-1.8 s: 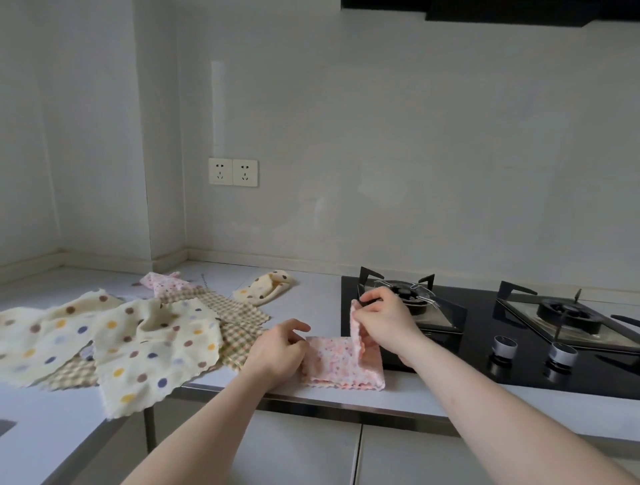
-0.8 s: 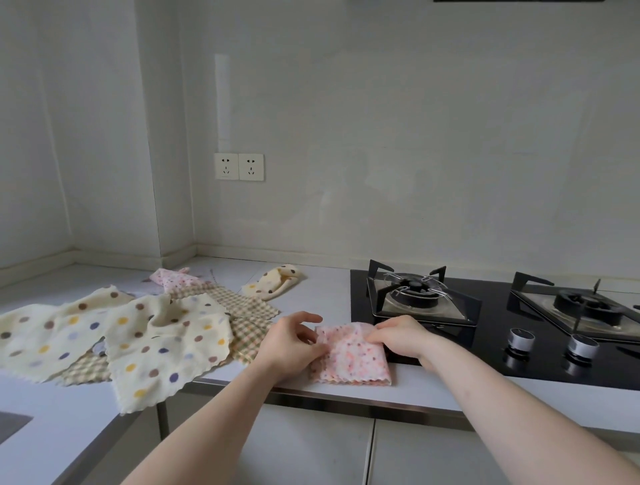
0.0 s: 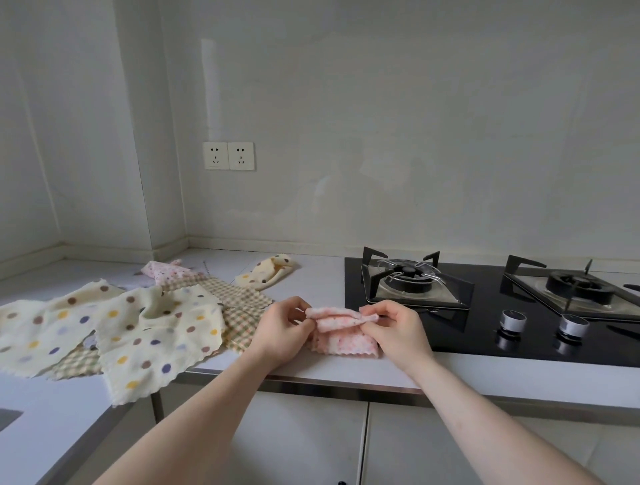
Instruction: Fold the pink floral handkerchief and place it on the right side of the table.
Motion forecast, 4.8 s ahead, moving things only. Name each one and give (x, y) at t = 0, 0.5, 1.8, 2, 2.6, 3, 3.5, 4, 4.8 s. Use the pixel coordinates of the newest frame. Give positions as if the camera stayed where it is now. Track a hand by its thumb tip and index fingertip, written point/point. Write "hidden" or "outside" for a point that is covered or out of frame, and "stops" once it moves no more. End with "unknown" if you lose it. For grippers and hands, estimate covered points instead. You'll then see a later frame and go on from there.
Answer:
pink floral handkerchief: (343, 331) (337, 335) (339, 319) (365, 278) outside outside outside outside outside
left hand: (309, 322)/(313, 322) (315, 321)/(307, 341) (327, 314)/(314, 322) (352, 269)/(338, 281) outside/(620, 117) outside outside outside outside
right hand: (364, 327)/(361, 317) (362, 334)/(361, 348) (360, 323)/(359, 321) (385, 273)/(386, 280) outside outside outside outside outside

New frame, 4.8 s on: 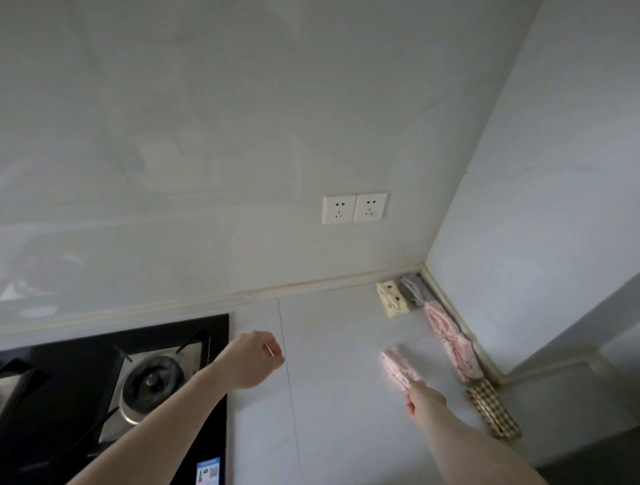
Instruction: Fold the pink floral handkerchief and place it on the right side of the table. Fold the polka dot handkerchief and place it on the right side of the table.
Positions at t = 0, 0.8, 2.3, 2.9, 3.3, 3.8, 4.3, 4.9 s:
pink floral handkerchief: (400, 369) (414, 329) hidden hidden hidden hidden hidden hidden
left hand: (281, 357)/(279, 359) (272, 355)/(272, 357) outside outside outside outside outside outside
right hand: (415, 383)/(408, 388) (418, 344)/(417, 345) outside outside outside outside outside outside

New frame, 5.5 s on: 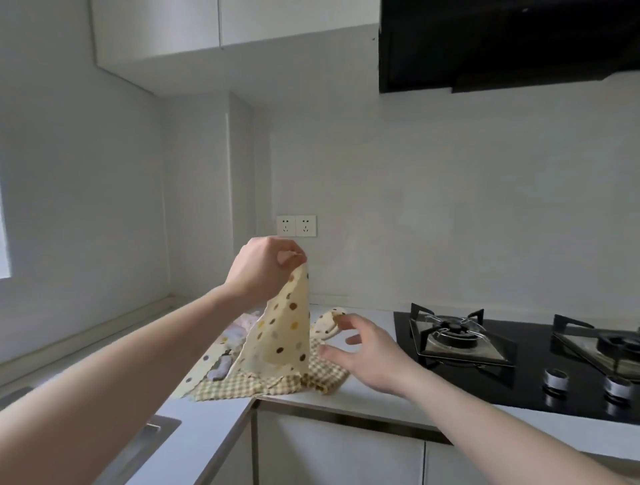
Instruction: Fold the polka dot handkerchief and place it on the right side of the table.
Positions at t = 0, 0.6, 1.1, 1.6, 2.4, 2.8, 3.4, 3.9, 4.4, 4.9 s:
cream polka dot handkerchief: (278, 332) (368, 362) (379, 368) (403, 390) (410, 402) (396, 400) (404, 378) (398, 390) (394, 388) (415, 399)
left hand: (302, 256)/(305, 259) (390, 268)/(383, 271) (417, 276)/(409, 277) (392, 298)/(380, 304) (377, 315)/(375, 323) (384, 315)/(383, 323) (371, 315)/(376, 318) (364, 355)/(366, 357) (352, 378)/(354, 375) (408, 398)/(408, 402)
right hand: (317, 343)/(333, 316) (403, 342)/(399, 347) (401, 341)/(408, 348) (465, 357)/(464, 363) (448, 345)/(444, 340) (422, 356)/(429, 350) (446, 325)/(445, 328) (431, 379)/(438, 384) (428, 405)/(436, 413) (443, 390)/(455, 392)

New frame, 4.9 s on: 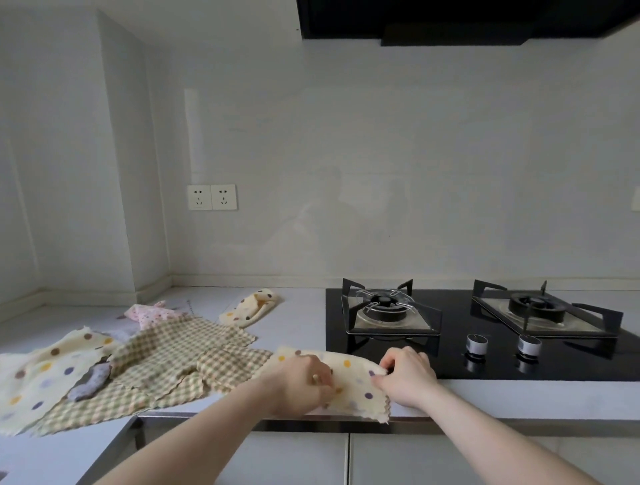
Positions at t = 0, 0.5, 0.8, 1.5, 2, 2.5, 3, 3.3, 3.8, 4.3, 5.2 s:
cream polka dot handkerchief: (342, 383) (367, 367) (355, 369) (332, 381) (330, 372) (331, 375) (334, 370) (334, 356) stops
left hand: (329, 389)/(330, 392) (313, 356)/(304, 347) (310, 357)/(307, 353) (297, 351)/(308, 355) (317, 345)/(309, 346) (316, 353)/(312, 350) (311, 344)/(316, 346) (312, 344)/(317, 342) (306, 354)/(313, 357) (321, 353)/(309, 360) (315, 354)/(311, 357)
right hand: (369, 373)/(381, 373) (408, 334)/(421, 323) (383, 331)/(389, 317) (325, 355)/(323, 337) (348, 346)/(357, 330) (346, 361)/(345, 330) (352, 345)/(353, 336) (358, 344)/(351, 334) (357, 358)/(350, 360) (347, 352)/(353, 333) (345, 355)/(349, 353)

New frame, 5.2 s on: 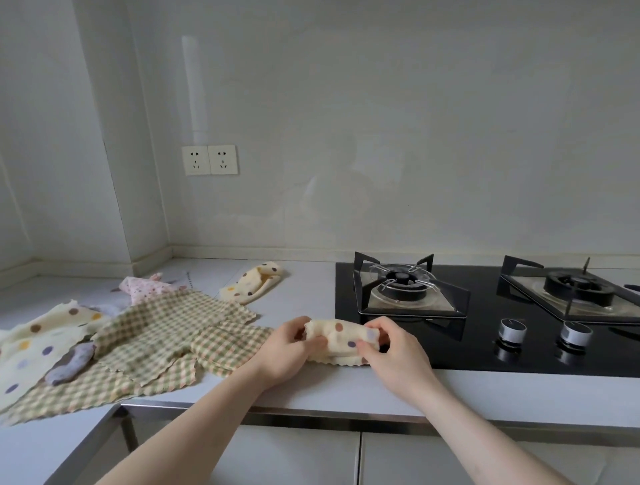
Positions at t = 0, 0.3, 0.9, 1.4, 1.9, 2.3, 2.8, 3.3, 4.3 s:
cream polka dot handkerchief: (341, 341) (341, 342) (382, 266) (588, 158) outside outside outside outside outside
left hand: (323, 339)/(318, 341) (326, 335)/(315, 340) (357, 265)/(338, 291) (553, 137)/(534, 165) outside outside outside outside outside
right hand: (358, 341)/(363, 338) (358, 347)/(364, 337) (408, 264)/(415, 264) outside outside outside outside outside outside

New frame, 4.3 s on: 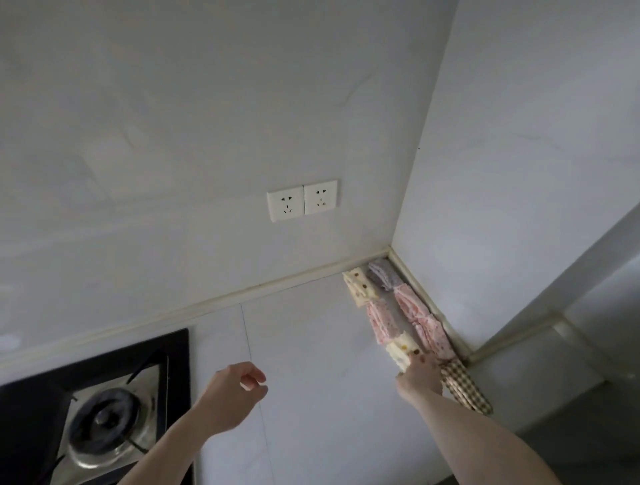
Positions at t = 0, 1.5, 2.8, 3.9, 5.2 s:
right hand: (404, 370)/(415, 353) outside outside outside unknown

